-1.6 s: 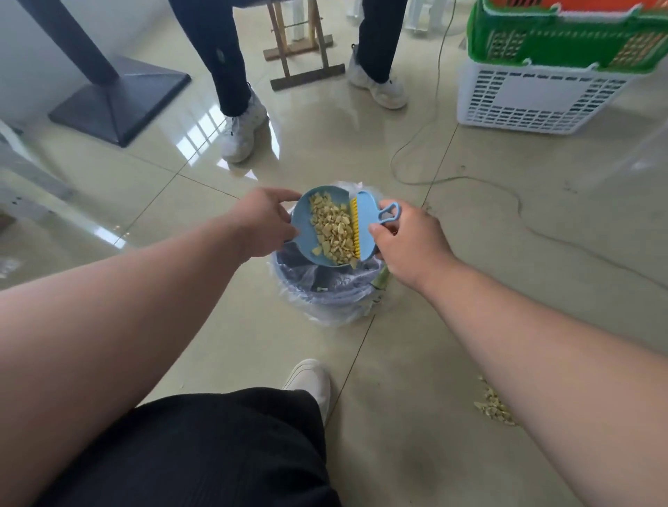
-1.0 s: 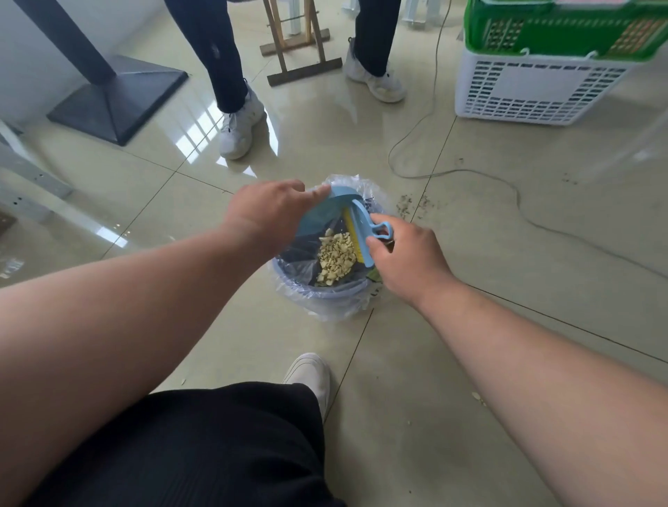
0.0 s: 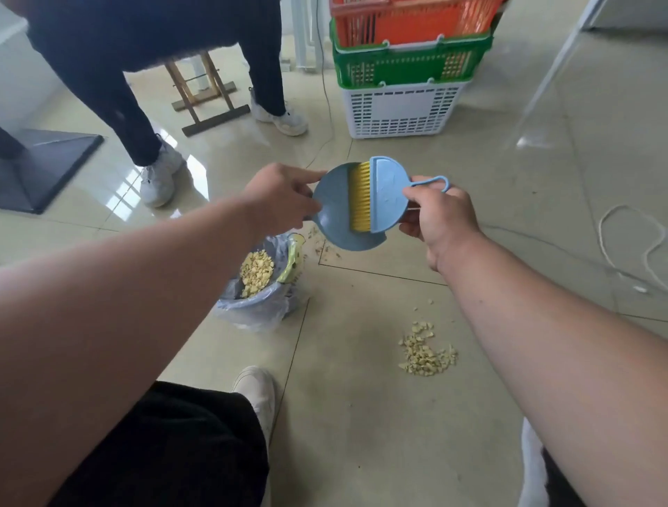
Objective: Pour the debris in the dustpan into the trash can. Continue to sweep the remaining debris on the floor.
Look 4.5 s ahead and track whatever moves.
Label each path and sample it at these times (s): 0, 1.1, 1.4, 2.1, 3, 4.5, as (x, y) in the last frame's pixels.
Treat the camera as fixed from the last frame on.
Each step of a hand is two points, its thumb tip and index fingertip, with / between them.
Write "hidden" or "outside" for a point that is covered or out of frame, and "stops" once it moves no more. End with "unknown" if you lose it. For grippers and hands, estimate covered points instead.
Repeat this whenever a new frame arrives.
small blue dustpan: (348, 207) (445, 271) (438, 299) (374, 337) (371, 363) (389, 357)
blue hand brush with yellow bristles: (382, 194) (492, 275) (476, 292) (426, 323) (421, 372) (407, 341)
pale yellow debris: (425, 352) (425, 352) (425, 352) (425, 352) (425, 352) (401, 345)
left hand: (314, 204)/(331, 172) (410, 262)/(431, 245) (409, 297)/(419, 273) (350, 334)/(367, 320) (343, 352)/(350, 337) (361, 355)/(366, 339)
right hand: (406, 191)/(405, 186) (514, 275)/(514, 271) (494, 289)/(493, 285) (439, 315)/(434, 318) (432, 366)/(429, 370) (417, 348)/(414, 355)

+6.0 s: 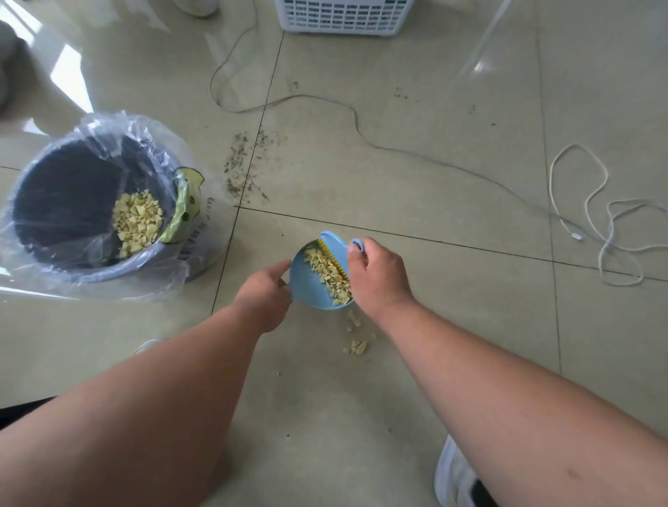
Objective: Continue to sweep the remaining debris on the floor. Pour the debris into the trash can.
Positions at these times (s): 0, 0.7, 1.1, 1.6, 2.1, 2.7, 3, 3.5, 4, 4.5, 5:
small blue dustpan: (319, 276) (334, 193) (234, 153) (16, 120) (5, 144) outside outside (8, 117) outside (117, 103) (281, 164)
blue hand brush with yellow bristles: (335, 254) (393, 165) (310, 110) (60, 80) (50, 151) (74, 155) (63, 155) (64, 159) (101, 172) (213, 181) (338, 197)
pale yellow debris: (329, 275) (348, 199) (257, 162) (55, 128) (95, 205) (119, 223) stops
left hand: (287, 289)/(298, 264) (281, 209)/(297, 171) (147, 171)/(190, 125) outside outside outside outside outside outside (26, 109)/(63, 58) (219, 169)/(252, 140)
right hand: (356, 246)/(364, 267) (455, 116)/(431, 144) (386, 56)/(358, 86) (124, 62)/(103, 72) (100, 155)/(82, 140) (124, 161)/(112, 149) (111, 163)/(102, 151) (116, 163)/(111, 171) (153, 175)/(135, 170) (279, 135)/(260, 145) (370, 187)/(373, 173)

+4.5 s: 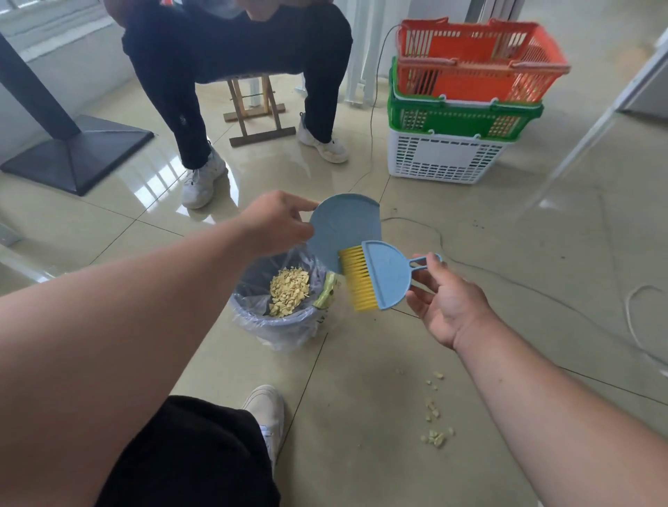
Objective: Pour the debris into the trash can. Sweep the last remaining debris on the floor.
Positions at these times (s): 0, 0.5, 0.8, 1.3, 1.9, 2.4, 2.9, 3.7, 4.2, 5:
small blue dustpan: (344, 229) (426, 272) (406, 338) (375, 385) (375, 403) (377, 403) (377, 401) (367, 387) (352, 379) (365, 379)
blue hand brush with yellow bristles: (381, 275) (455, 297) (485, 370) (443, 446) (428, 466) (459, 410) (457, 469) (485, 422) (506, 407) (496, 392)
pale yellow debris: (289, 291) (289, 291) (289, 291) (289, 291) (289, 291) (441, 417) (444, 385) stops
left hand: (307, 229)/(325, 207) (391, 269)/(408, 255) (379, 341)/(390, 318) (351, 394)/(353, 373) (352, 403)/(352, 385) (354, 404)/(354, 384) (346, 400)/(356, 385) (341, 395)/(347, 375) (332, 376)/(337, 363) (347, 369)/(339, 357)
right hand: (428, 256)/(415, 259) (481, 294)/(481, 285) (502, 370)/(503, 363) (460, 435)/(466, 449) (447, 459)/(451, 472) (482, 416)/(480, 426) (481, 462)/(459, 448) (506, 435)/(512, 418) (535, 413)/(535, 395) (507, 399)/(510, 413)

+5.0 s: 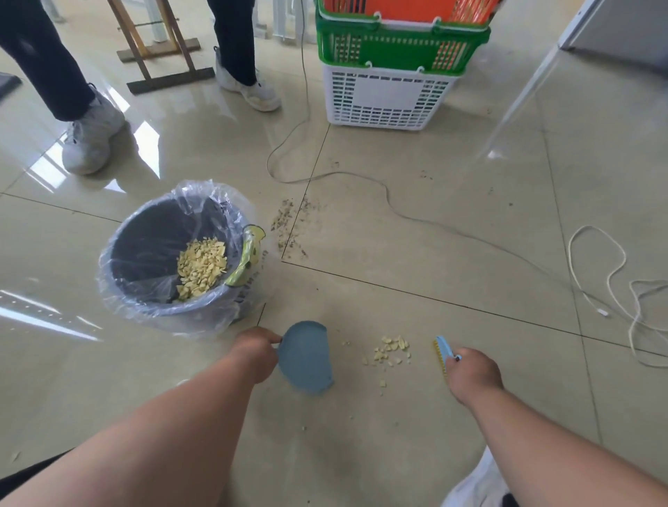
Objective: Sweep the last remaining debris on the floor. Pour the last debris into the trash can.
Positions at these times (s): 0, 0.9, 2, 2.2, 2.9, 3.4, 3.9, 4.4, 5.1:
small blue dustpan: (305, 356) (315, 358) (329, 362) (325, 359) (325, 360) (313, 384) (325, 386) (307, 374) (329, 335)
blue hand brush with yellow bristles: (444, 353) (418, 345) (364, 348) (413, 336) (343, 356) (398, 379) (334, 372) (412, 371) (351, 330)
pale yellow debris: (390, 351) (390, 351) (330, 364) (327, 361) (327, 361) (316, 385) (325, 381) (308, 376) (334, 337)
left hand: (283, 348)/(275, 335) (287, 355)/(292, 345) (297, 362)/(299, 348) (292, 363)/(297, 350) (287, 362)/(295, 347) (271, 377)/(288, 365) (290, 385)/(300, 372) (265, 373)/(281, 364) (285, 335)/(301, 327)
right hand: (455, 358)/(458, 374) (427, 353)/(431, 369) (376, 347)/(375, 357) (418, 348)/(414, 356) (356, 374)/(350, 354) (395, 398)/(396, 384) (338, 383)/(339, 373) (415, 388)/(415, 360) (365, 324)/(358, 318)

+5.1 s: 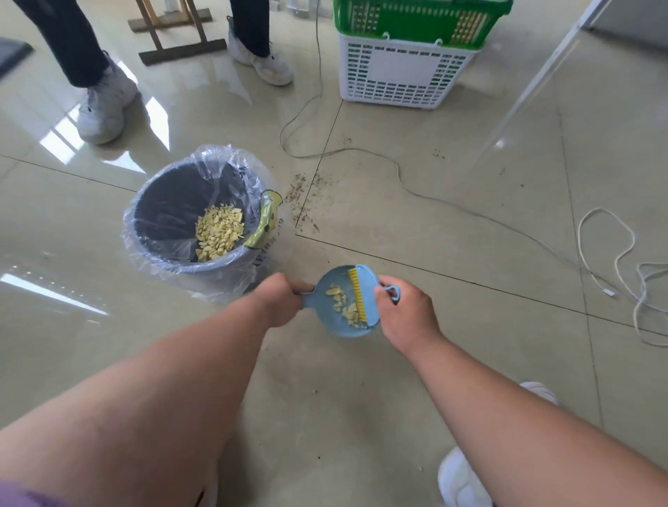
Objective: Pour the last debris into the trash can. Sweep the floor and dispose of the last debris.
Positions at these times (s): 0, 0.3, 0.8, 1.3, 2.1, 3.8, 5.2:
small blue dustpan: (342, 301) (341, 250) (231, 174) (198, 184) (210, 137) (303, 317) (256, 315)
blue hand brush with yellow bristles: (365, 295) (384, 249) (284, 164) (246, 188) (260, 172) (419, 290) (347, 309)
pale yellow debris: (345, 306) (343, 257) (250, 190) (229, 222) (220, 231) stops
left hand: (300, 300)/(315, 293) (286, 245)/(304, 235) (170, 164)/(192, 156) (139, 170)/(174, 163) (150, 141)/(172, 123) (259, 316)/(262, 320) (217, 322)/(214, 327)
right hand: (379, 289)/(372, 283) (406, 233)/(396, 230) (308, 150)/(297, 146) (262, 183)/(261, 181) (287, 178)/(288, 175) (435, 294)/(435, 311) (368, 304)/(365, 317)

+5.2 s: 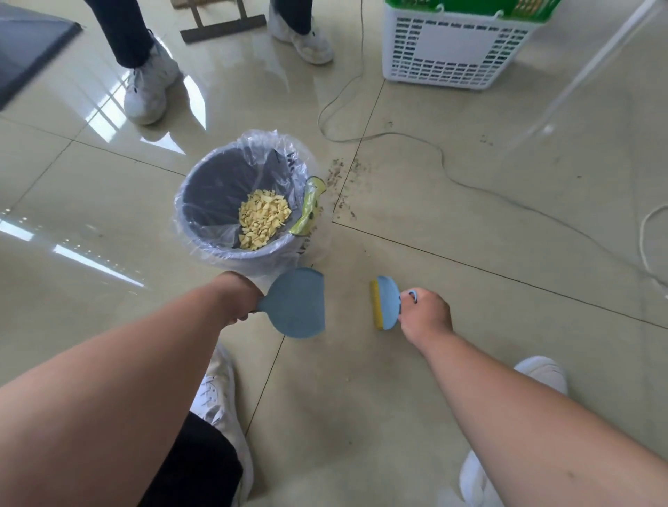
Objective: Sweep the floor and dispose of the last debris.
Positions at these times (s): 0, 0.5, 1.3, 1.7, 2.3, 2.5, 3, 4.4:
small blue dustpan: (295, 303) (307, 309) (323, 318) (325, 320) (335, 315) (355, 295) (389, 231) (240, 144)
blue hand brush with yellow bristles: (386, 302) (405, 284) (497, 329) (428, 319) (353, 312) (377, 293) (437, 229) (296, 152)
right hand: (408, 298)/(405, 311) (418, 294)/(418, 298) (513, 346)/(510, 352) (430, 334)/(429, 335) (369, 311)/(375, 329) (399, 288)/(395, 302) (477, 212)/(463, 219) (334, 151)/(320, 159)

